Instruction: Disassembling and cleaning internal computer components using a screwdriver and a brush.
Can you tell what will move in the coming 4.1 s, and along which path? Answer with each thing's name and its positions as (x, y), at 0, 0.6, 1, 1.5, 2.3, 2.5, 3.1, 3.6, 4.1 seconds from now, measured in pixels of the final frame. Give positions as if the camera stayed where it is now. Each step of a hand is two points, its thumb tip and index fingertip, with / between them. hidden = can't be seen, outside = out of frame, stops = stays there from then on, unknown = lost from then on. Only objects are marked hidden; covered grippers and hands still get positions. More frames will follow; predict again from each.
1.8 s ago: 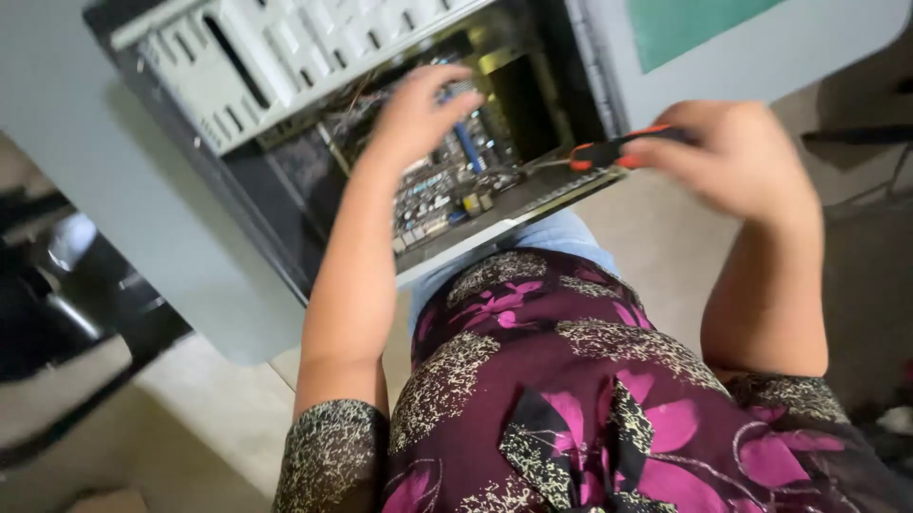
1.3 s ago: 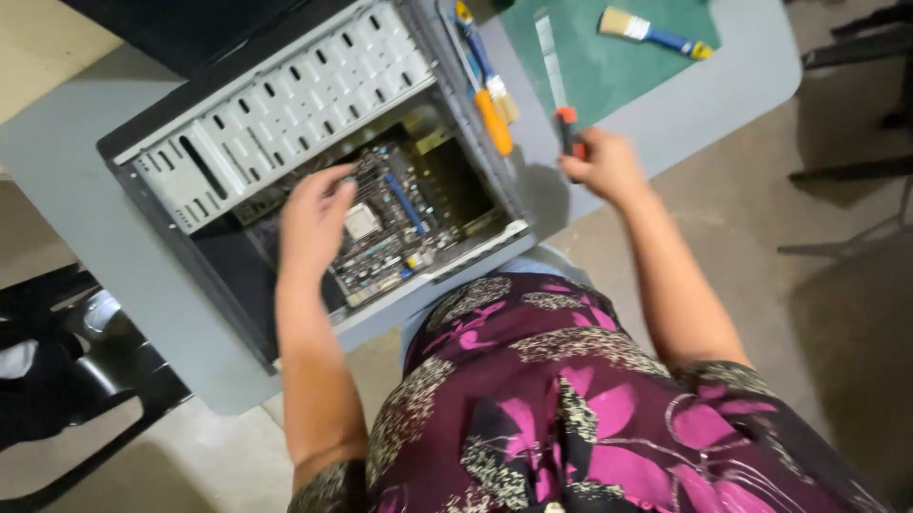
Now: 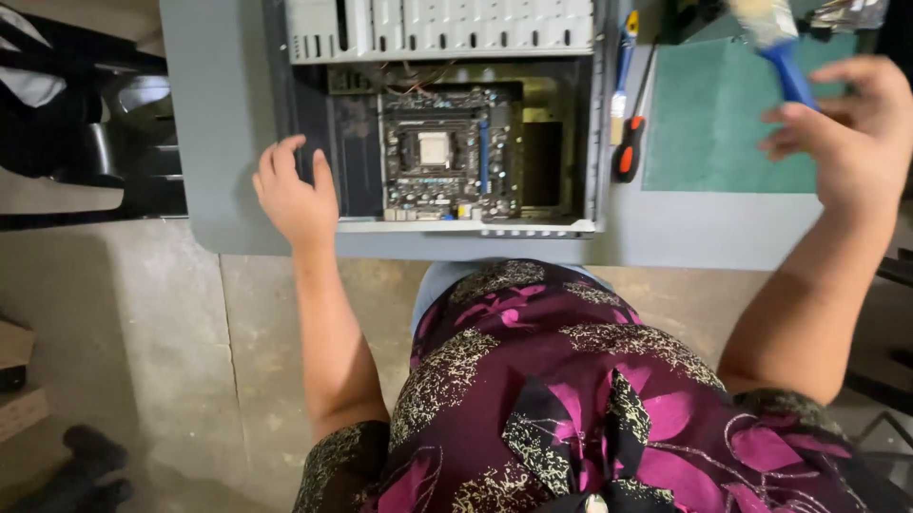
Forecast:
wide brush with blue and yellow handle: (782, 57) (536, 95) (479, 119) (500, 101) (478, 162) (487, 130) (524, 98) (557, 98) (668, 79)
left hand: (312, 154)/(302, 141) (424, 120)/(404, 77) (432, 140)/(409, 100) (435, 143)/(413, 103) (434, 156)/(399, 106) (432, 162)/(402, 113) stops
right hand: (780, 107)/(820, 76) (525, 101)/(522, 88) (474, 117)/(465, 115) (497, 106)/(496, 96) (479, 171)/(474, 182) (489, 146)/(483, 143) (520, 104)/(515, 98) (552, 104)/(545, 102) (690, 84)/(678, 79)

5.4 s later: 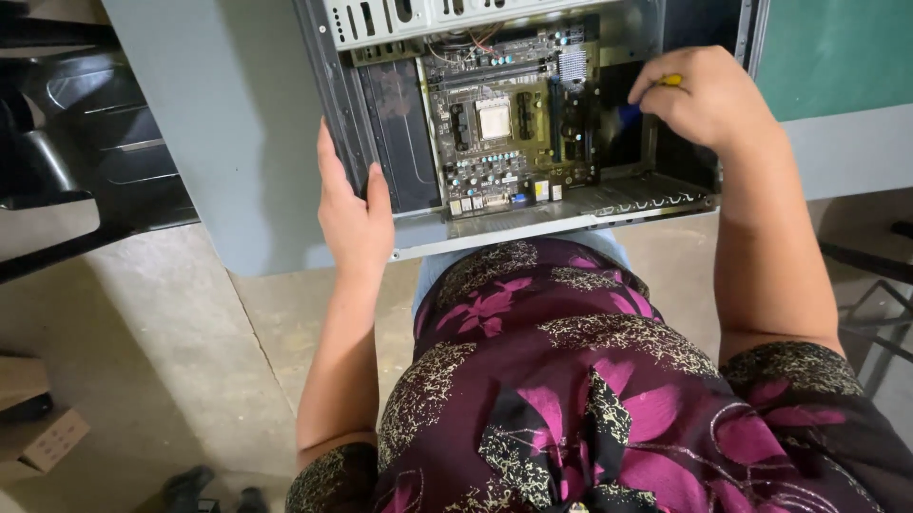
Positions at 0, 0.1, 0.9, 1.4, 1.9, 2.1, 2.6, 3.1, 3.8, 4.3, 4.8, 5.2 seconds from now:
wide brush with blue and yellow handle: (638, 105) (638, 74) (591, 137) (574, 137) (580, 122) (504, 164) (463, 140) (535, 123) (540, 106) (537, 160) (540, 144) (507, 160)
left hand: (370, 169)/(324, 125) (370, 171)/(323, 127) (364, 183)/(317, 138) (365, 186)/(316, 143) (366, 184)/(315, 139) (361, 182)/(315, 139) (366, 180)/(318, 136) (372, 178)/(325, 136) stops
right hand: (655, 99)/(634, 105) (648, 85)/(635, 74) (608, 145)/(588, 137) (582, 157)/(572, 137) (587, 136)/(585, 122) (525, 178)/(511, 171) (473, 160)/(467, 151) (555, 130)/(545, 127) (559, 107)/(546, 106) (546, 163)/(544, 171) (553, 148)/(549, 159) (537, 175)/(522, 168)

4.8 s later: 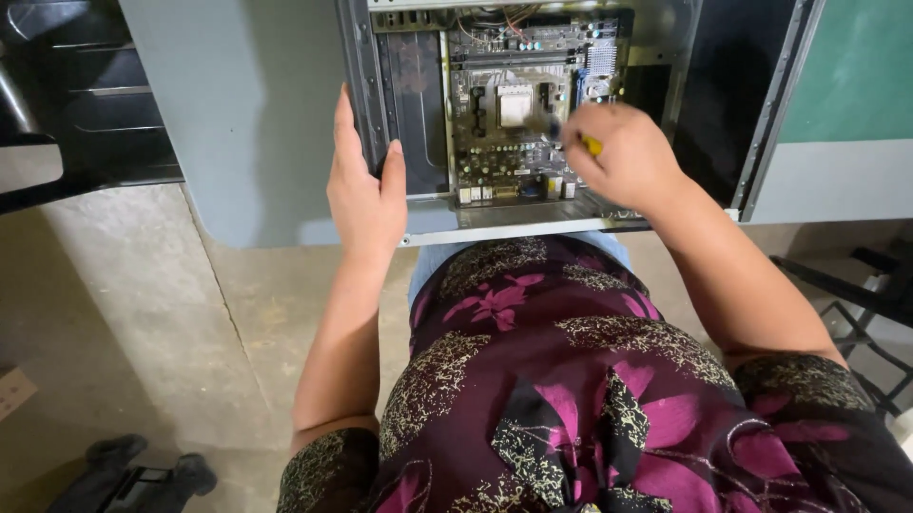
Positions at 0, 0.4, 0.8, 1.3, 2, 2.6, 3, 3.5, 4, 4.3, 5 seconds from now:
wide brush with blue and yellow handle: (562, 133) (527, 146) (528, 146) (556, 143) (542, 193) (520, 174) (501, 139) (607, 126) (870, 156) (636, 112) (421, 58)
left hand: (390, 147)/(343, 93) (391, 144)/(343, 91) (388, 146)/(342, 94) (390, 148)/(344, 97) (392, 150)/(345, 99) (390, 150)/(344, 99) (372, 134)/(326, 82) (398, 108)/(342, 43) (579, 146)/(589, 82) (510, 105)/(518, 74) (436, 67)/(423, 88)
right hand: (575, 137)/(569, 149) (556, 164)/(540, 155) (553, 170)/(540, 158) (570, 161)/(561, 152) (563, 201)/(555, 200) (523, 185)/(524, 184) (510, 165)/(507, 151) (627, 145)/(618, 137) (853, 193)/(894, 165) (640, 159)/(655, 126) (510, 20)/outside

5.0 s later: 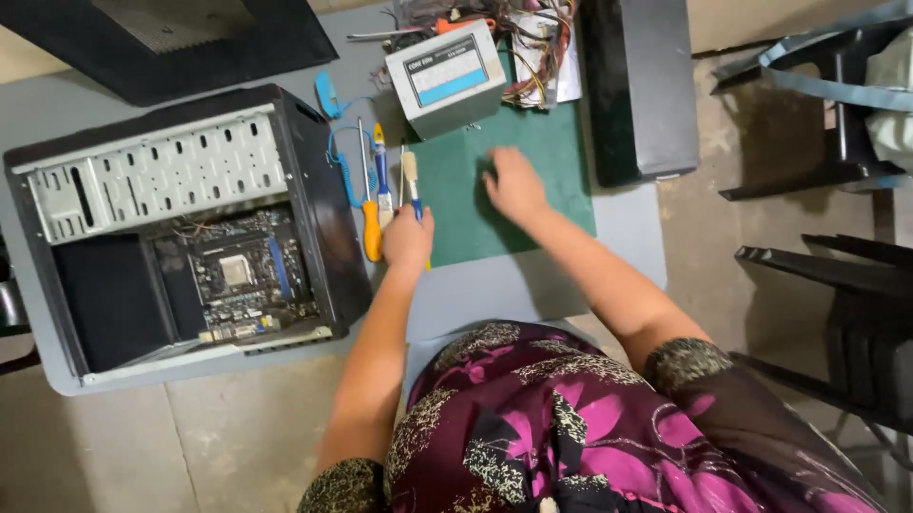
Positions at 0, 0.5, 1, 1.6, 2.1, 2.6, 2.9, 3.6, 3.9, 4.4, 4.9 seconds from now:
wide brush with blue and yellow handle: (415, 202) (406, 205) (408, 252) (404, 284) (425, 279) (511, 246) (548, 261) (571, 260) (602, 165) (563, 191) (519, 220)
grey power supply with cables: (448, 80) (448, 80) (448, 80) (448, 80) (448, 80) (448, 80) (448, 80) (470, 104) (461, 131) (465, 157) (473, 249)
small screws: (472, 128) (472, 128) (482, 125) (514, 143) (572, 174) (570, 182) stops
left hand: (428, 210)/(417, 224) (416, 211)/(407, 222) (420, 250)/(422, 264) (416, 282)/(417, 293) (436, 279)/(436, 290) (519, 256)/(512, 269) (500, 166)/(504, 148) (487, 132)/(457, 59) (484, 163)/(438, 91) (486, 203)/(434, 144) (494, 260)/(432, 224)
right hand: (486, 176)/(491, 157) (461, 128)/(481, 124) (475, 126)/(481, 125) (508, 145)/(514, 141) (568, 176)/(571, 171) (505, 242)/(493, 250) (538, 261)/(533, 270) (560, 271)/(565, 278) (574, 168)/(579, 171) (495, 62)/(498, 44) (535, 203)/(502, 199)

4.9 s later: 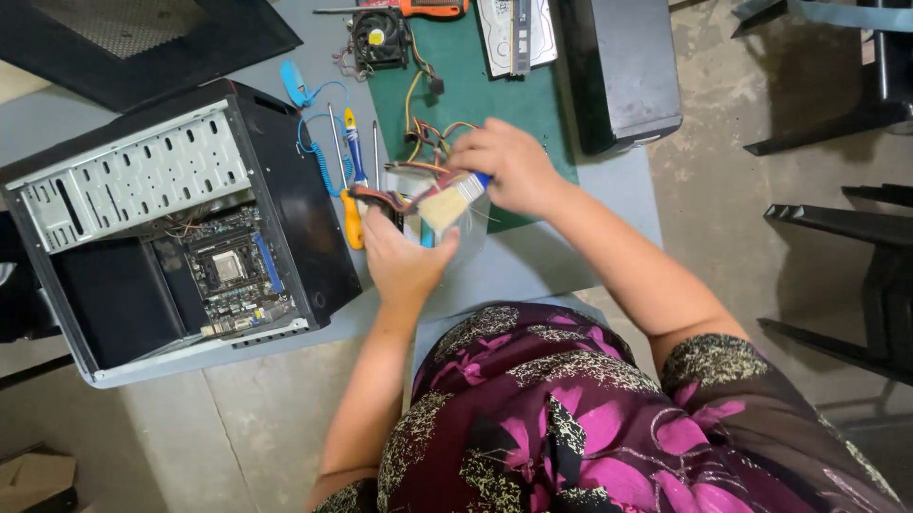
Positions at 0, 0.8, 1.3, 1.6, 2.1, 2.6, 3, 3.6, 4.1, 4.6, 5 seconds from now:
wide brush with blue and yellow handle: (468, 191) (453, 146) (464, 125) (470, 122) (485, 118) (483, 126) (444, 145) (448, 142) (446, 137) (518, 115) (531, 190)
grey power supply with cables: (435, 225) (446, 196) (450, 188) (450, 189) (467, 186) (463, 188) (466, 191) (466, 191) (466, 191) (466, 179) (472, 185)
black CPU cooler fan: (378, 38) (378, 38) (378, 38) (378, 38) (378, 38) (378, 38) (378, 38) (390, 46) (389, 48) (388, 55) (388, 55)
left hand: (453, 235)/(382, 202) (477, 195)/(395, 179) (390, 138)/(360, 126) (447, 157)/(448, 100) (470, 160)/(452, 130) (467, 154)/(432, 140) (382, 107)/(400, 67) (395, 66)/(354, 29) (390, 66)/(349, 19) (456, 138)/(457, 108) (413, 139)/(420, 153)
right hand: (485, 172)/(445, 171) (466, 134)/(434, 134) (483, 124)/(449, 113) (479, 120)/(448, 121) (495, 117)/(458, 103) (473, 139)/(470, 111) (443, 147)/(432, 108) (435, 130)/(438, 104) (431, 121)/(433, 99) (504, 127)/(517, 111) (561, 221)/(545, 212)

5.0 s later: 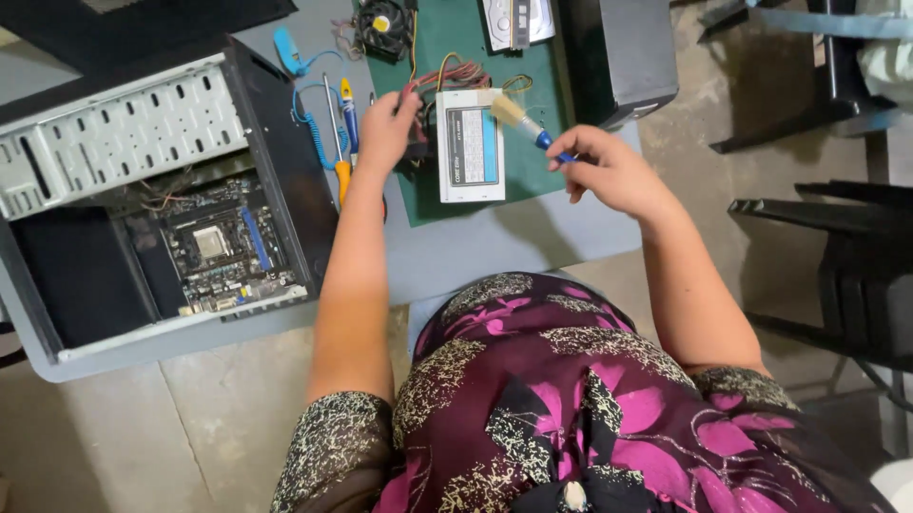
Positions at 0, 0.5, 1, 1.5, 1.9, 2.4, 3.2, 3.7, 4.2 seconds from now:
wide brush with blue and yellow handle: (539, 137) (576, 159) (582, 188) (537, 229) (539, 227) (484, 192) (472, 221) (483, 245) (486, 233)
grey power supply with cables: (471, 145) (468, 142) (474, 151) (472, 141) (462, 156) (458, 137) stops
left hand: (414, 93)/(419, 112) (414, 106)/(377, 106) (464, 190)/(466, 113) (478, 187)/(505, 109) (467, 168)/(498, 98) (479, 97)/(490, 62) (475, 94)/(490, 64) (484, 93)/(496, 61) (482, 96)/(490, 61)
right hand: (568, 167)/(552, 159) (587, 232)/(577, 169) (574, 214)/(584, 200) (533, 246)/(534, 235) (542, 259)/(549, 230) (495, 224)/(486, 205) (481, 254)/(476, 237) (491, 268)/(487, 256) (494, 259)/(489, 244)

